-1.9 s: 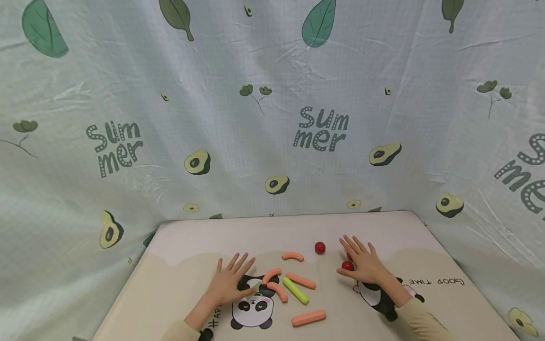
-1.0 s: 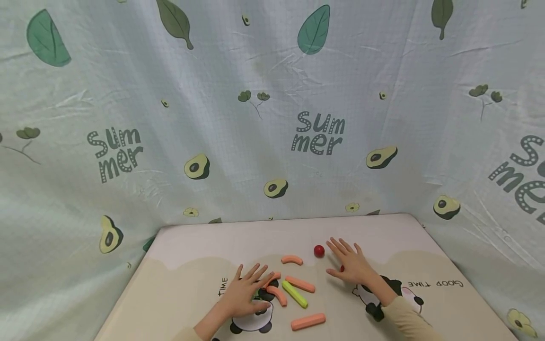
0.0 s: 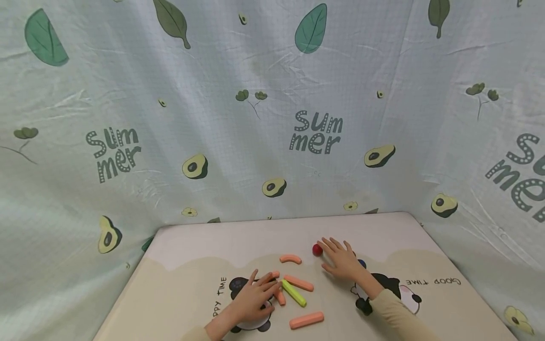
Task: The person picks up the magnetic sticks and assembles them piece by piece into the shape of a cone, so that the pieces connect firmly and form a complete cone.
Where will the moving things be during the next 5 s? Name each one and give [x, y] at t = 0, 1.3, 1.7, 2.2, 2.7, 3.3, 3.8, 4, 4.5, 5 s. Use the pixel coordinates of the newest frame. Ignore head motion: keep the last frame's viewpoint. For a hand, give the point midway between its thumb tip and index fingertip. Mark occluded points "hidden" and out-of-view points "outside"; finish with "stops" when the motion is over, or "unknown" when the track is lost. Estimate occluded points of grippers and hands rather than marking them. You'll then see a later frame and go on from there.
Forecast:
curved orange magnetic stick: [280, 296] [281, 295] [282, 293] [281, 290] [282, 288] [280, 282] [283, 279] [284, 278] [286, 274] [287, 275]
red magnetic ball: [318, 250] [318, 250] [316, 251] [317, 252] [318, 253] [318, 252] [319, 254] [319, 256] [315, 260] [308, 266]
left hand: [276, 295] [272, 298] [273, 297] [274, 291] [276, 289] [276, 285] [278, 280] [277, 280] [282, 275] [283, 275]
right hand: [316, 254] [311, 251] [312, 253] [314, 251] [315, 251] [314, 252] [314, 254] [314, 256] [309, 260] [303, 266]

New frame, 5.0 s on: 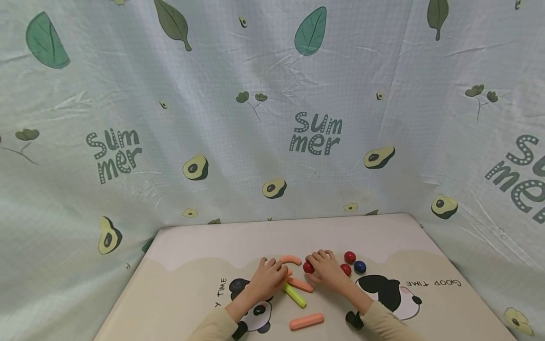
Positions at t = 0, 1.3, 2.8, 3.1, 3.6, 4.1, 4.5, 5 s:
curved orange magnetic stick: [287, 276] [279, 295] [268, 317] [268, 320] [269, 322] stops
red magnetic ball: [308, 267] [292, 282] [280, 294] [281, 296] stops
left hand: [283, 276] [279, 287] [274, 295] stops
right hand: [303, 267] [285, 283] [282, 280] [290, 268] [289, 258] [288, 258] [290, 260] [292, 260]

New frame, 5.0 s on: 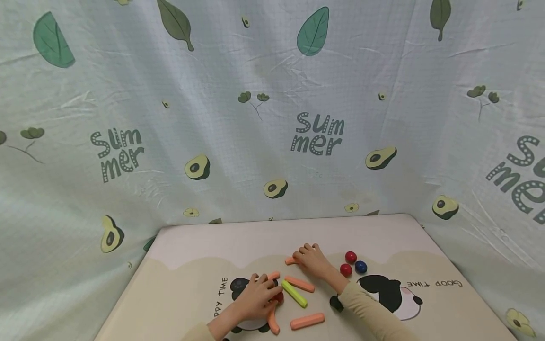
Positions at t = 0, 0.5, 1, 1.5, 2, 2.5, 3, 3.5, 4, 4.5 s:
curved orange magnetic stick: [291, 260] [292, 261] [292, 263] [292, 268] [290, 275] [286, 282] [284, 286] [282, 290] [280, 292] [278, 296]
red magnetic ball: [279, 297] [279, 298] [279, 297] [278, 298] [277, 298] [273, 298] [270, 301] [270, 300] [269, 301] [265, 301]
left hand: [278, 296] [277, 296] [277, 297] [277, 297] [273, 300] [271, 299] [268, 302] stops
right hand: [293, 260] [292, 260] [293, 262] [293, 267] [289, 276] [287, 282] [285, 288] [283, 290] [282, 292] [279, 298]

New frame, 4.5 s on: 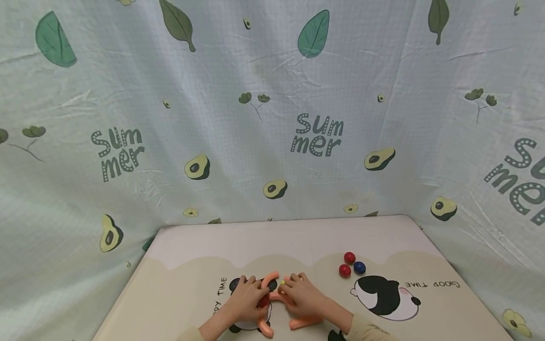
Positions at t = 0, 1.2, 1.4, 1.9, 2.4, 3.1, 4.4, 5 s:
red magnetic ball: [345, 271] [345, 271] [345, 271] [345, 271] [345, 271] [343, 273] [321, 276] [309, 282]
straight lime-green magnetic stick: [283, 282] [293, 294] stops
right hand: [278, 299] [289, 287] [299, 282] [324, 269] [332, 266] [334, 271] [313, 276] [301, 283]

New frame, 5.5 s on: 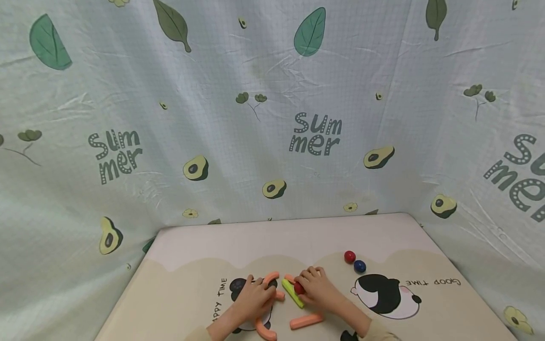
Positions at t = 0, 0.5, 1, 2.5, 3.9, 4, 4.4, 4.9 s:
red magnetic ball: [299, 288] [290, 293] [285, 295] stops
right hand: [293, 287] [283, 294] [279, 295] [281, 280] [267, 279] [269, 277] [273, 276] [279, 273]

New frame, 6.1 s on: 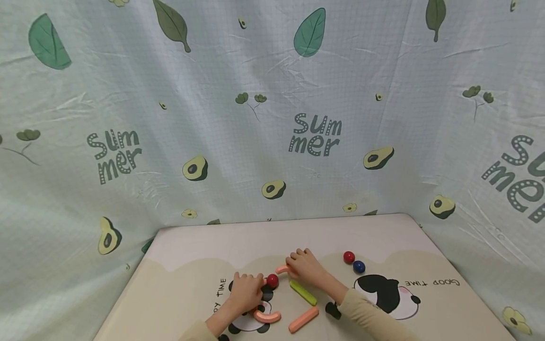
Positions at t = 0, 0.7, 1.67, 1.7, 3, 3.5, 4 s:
curved orange magnetic stick: [267, 318] [267, 318] [273, 316] [273, 316] [270, 316] [274, 314] [274, 310]
curved orange magnetic stick: [283, 269] [283, 273] [280, 275] [280, 275] [279, 281] stops
left hand: [256, 288] [272, 281] [266, 279] [266, 279] [264, 282] [269, 315] [267, 310]
right hand: [284, 269] [286, 273] [282, 275] [282, 276] [278, 285] stops

